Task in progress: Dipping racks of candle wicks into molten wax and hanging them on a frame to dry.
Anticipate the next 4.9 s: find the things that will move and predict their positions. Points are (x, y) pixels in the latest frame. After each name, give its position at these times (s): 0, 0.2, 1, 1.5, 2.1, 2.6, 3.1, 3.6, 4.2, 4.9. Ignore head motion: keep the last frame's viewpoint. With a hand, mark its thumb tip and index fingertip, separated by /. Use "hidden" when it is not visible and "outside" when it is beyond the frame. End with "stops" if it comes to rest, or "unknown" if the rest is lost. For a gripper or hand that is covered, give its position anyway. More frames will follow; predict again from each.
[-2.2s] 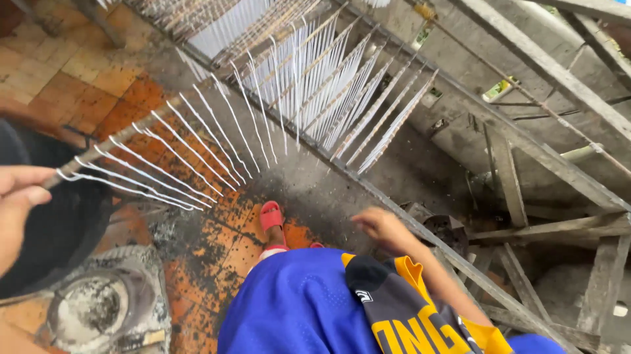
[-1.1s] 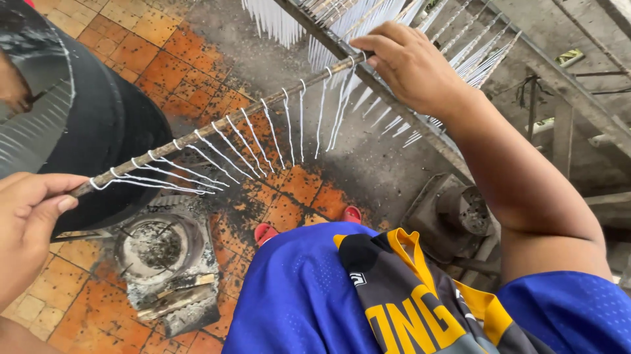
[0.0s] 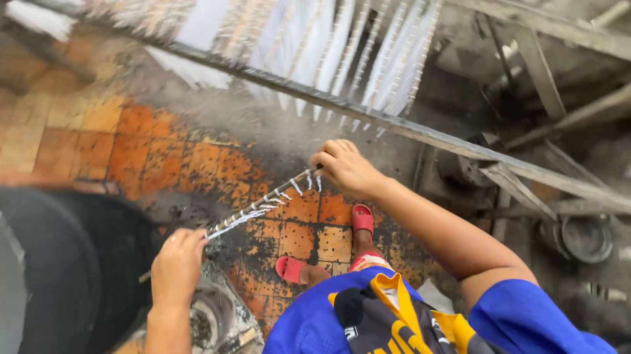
wooden rod with thin white wicks: (251, 213) (272, 198) (267, 196) (273, 196) (232, 211) (122, 253) (35, 277) outside outside outside
left hand: (205, 244)/(204, 235) (227, 232)/(227, 224) (241, 226)/(239, 225) (247, 235)/(246, 233) (199, 256)/(197, 251) (50, 319)/(44, 306) unknown
right hand: (315, 174)/(314, 165) (350, 151)/(349, 148) (352, 139)/(362, 126) (352, 160)/(357, 167) (340, 229)/(340, 224) (370, 247)/(372, 241) (342, 233)/(344, 226) (227, 152)/(225, 146) outside outside

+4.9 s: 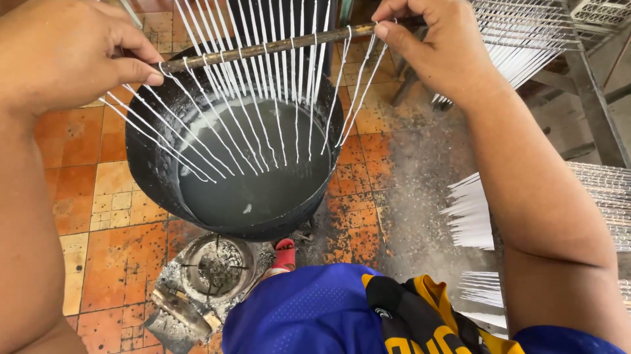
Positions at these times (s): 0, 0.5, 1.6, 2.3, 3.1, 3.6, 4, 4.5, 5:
wooden rod with thin white wicks: (251, 88) (241, 88) (256, 146) (254, 144) (256, 137) (250, 121) (225, 81) (214, 70) (184, 60)
left hand: (157, 74)/(153, 64) (163, 75)/(160, 71) (220, 144)/(221, 144) (232, 144)/(233, 144) (232, 140)/(233, 141) (211, 120)/(212, 121) (164, 69)/(165, 69) (113, 43)/(119, 29) (324, 13)/(317, 4)

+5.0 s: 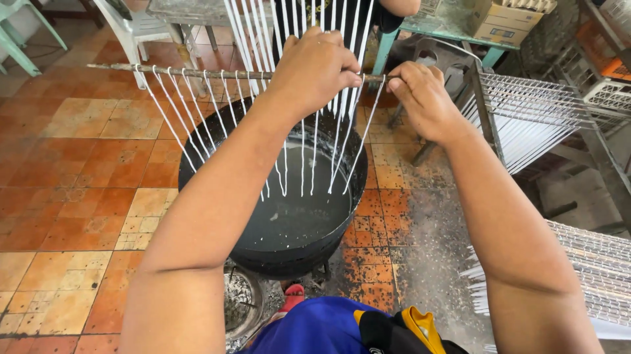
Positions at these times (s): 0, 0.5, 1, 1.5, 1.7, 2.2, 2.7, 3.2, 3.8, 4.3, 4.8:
wooden rod with thin white wicks: (251, 103) (248, 103) (247, 73) (238, 69) (249, 78) (269, 98) (268, 100) (267, 104) stops
left hand: (361, 79)/(357, 73) (357, 82)/(350, 69) (329, 179)/(333, 155) (287, 194)/(291, 205) (260, 123)/(261, 113) (286, 108)/(285, 65) (268, 109)/(261, 65) (205, 92)/(189, 55) (202, 105)/(200, 65) (192, 109)/(186, 66) (246, 152)/(261, 132)
right hand: (394, 78)/(392, 89) (396, 74)/(401, 89) (397, 26)/(401, 45) (400, 19)/(400, 34) (405, 40)/(401, 54) (408, 70)/(405, 82) (409, 72)/(406, 85) (411, 70)/(407, 83) (411, 71)/(409, 82) (412, 74)/(409, 85) (407, 72)/(404, 84)

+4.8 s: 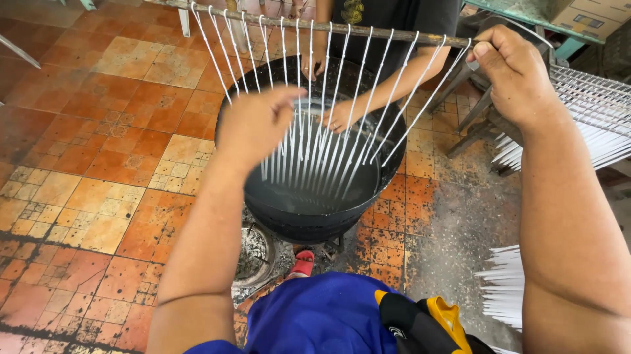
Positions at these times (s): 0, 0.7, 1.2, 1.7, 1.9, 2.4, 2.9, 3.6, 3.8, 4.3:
wooden rod with thin white wicks: (315, 67) (318, 58) (309, 71) (300, 83) (304, 100) (307, 158) (314, 168) (316, 167) (317, 166) (312, 154)
left hand: (289, 110)/(306, 92) (319, 157)/(324, 128) (302, 198)/(307, 196) (262, 62)/(253, 58) (272, 79)/(273, 71) (281, 157)/(280, 155) (295, 164)/(295, 164) (298, 164)/(297, 166) (298, 162)/(298, 166) (295, 149)/(295, 150)
right hand: (480, 46)/(472, 59) (499, 13)/(489, 35) unknown

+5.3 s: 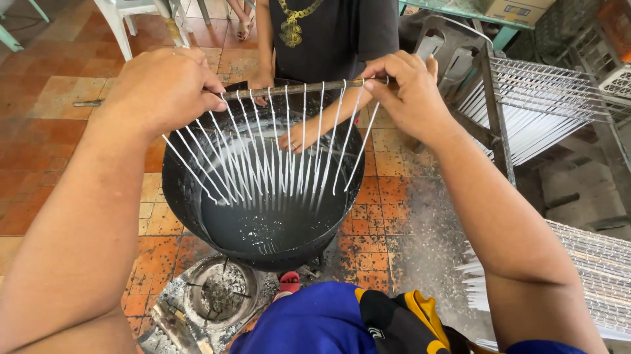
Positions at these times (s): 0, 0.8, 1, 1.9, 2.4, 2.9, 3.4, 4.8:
wooden rod with thin white wicks: (261, 123) (249, 111) (247, 104) (275, 199) (282, 191) (282, 188) (276, 182) (249, 106)
left hand: (220, 104)/(219, 94) (209, 93)/(206, 88) (203, 90)/(201, 92) (259, 196)/(258, 195) (263, 191)/(266, 195) (264, 188)/(268, 195) (261, 181)/(263, 184) (139, 85)/(142, 88)
right hand: (369, 86)/(366, 81) (400, 61)/(419, 17) (433, 98)/(461, 72) (345, 196)/(337, 210) (329, 191)/(324, 198) (327, 187)/(323, 193) (326, 187)/(326, 188) (324, 61)/(325, 57)

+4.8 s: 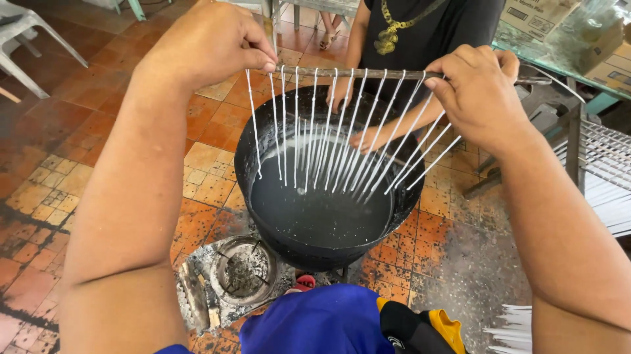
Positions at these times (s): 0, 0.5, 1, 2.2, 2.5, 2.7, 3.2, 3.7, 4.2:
wooden rod with thin white wicks: (350, 103) (354, 116) (354, 128) (364, 102) (367, 97) (369, 111) (354, 166) (327, 201) (327, 193)
left hand: (272, 63)/(272, 66) (277, 85)/(276, 83) (285, 77)/(283, 80) (285, 176)/(284, 177) (278, 206)/(274, 213) (270, 160)/(273, 169) (317, 153)/(318, 148) (303, 189)/(303, 185) (307, 189)/(307, 192)
right hand: (430, 79)/(431, 76) (434, 90)/(436, 88) (420, 109)/(427, 107) (453, 82)/(458, 76) (459, 78)/(461, 73) (443, 94)/(450, 91) (392, 161)/(393, 153) (381, 196)/(386, 180) (368, 210)/(374, 200)

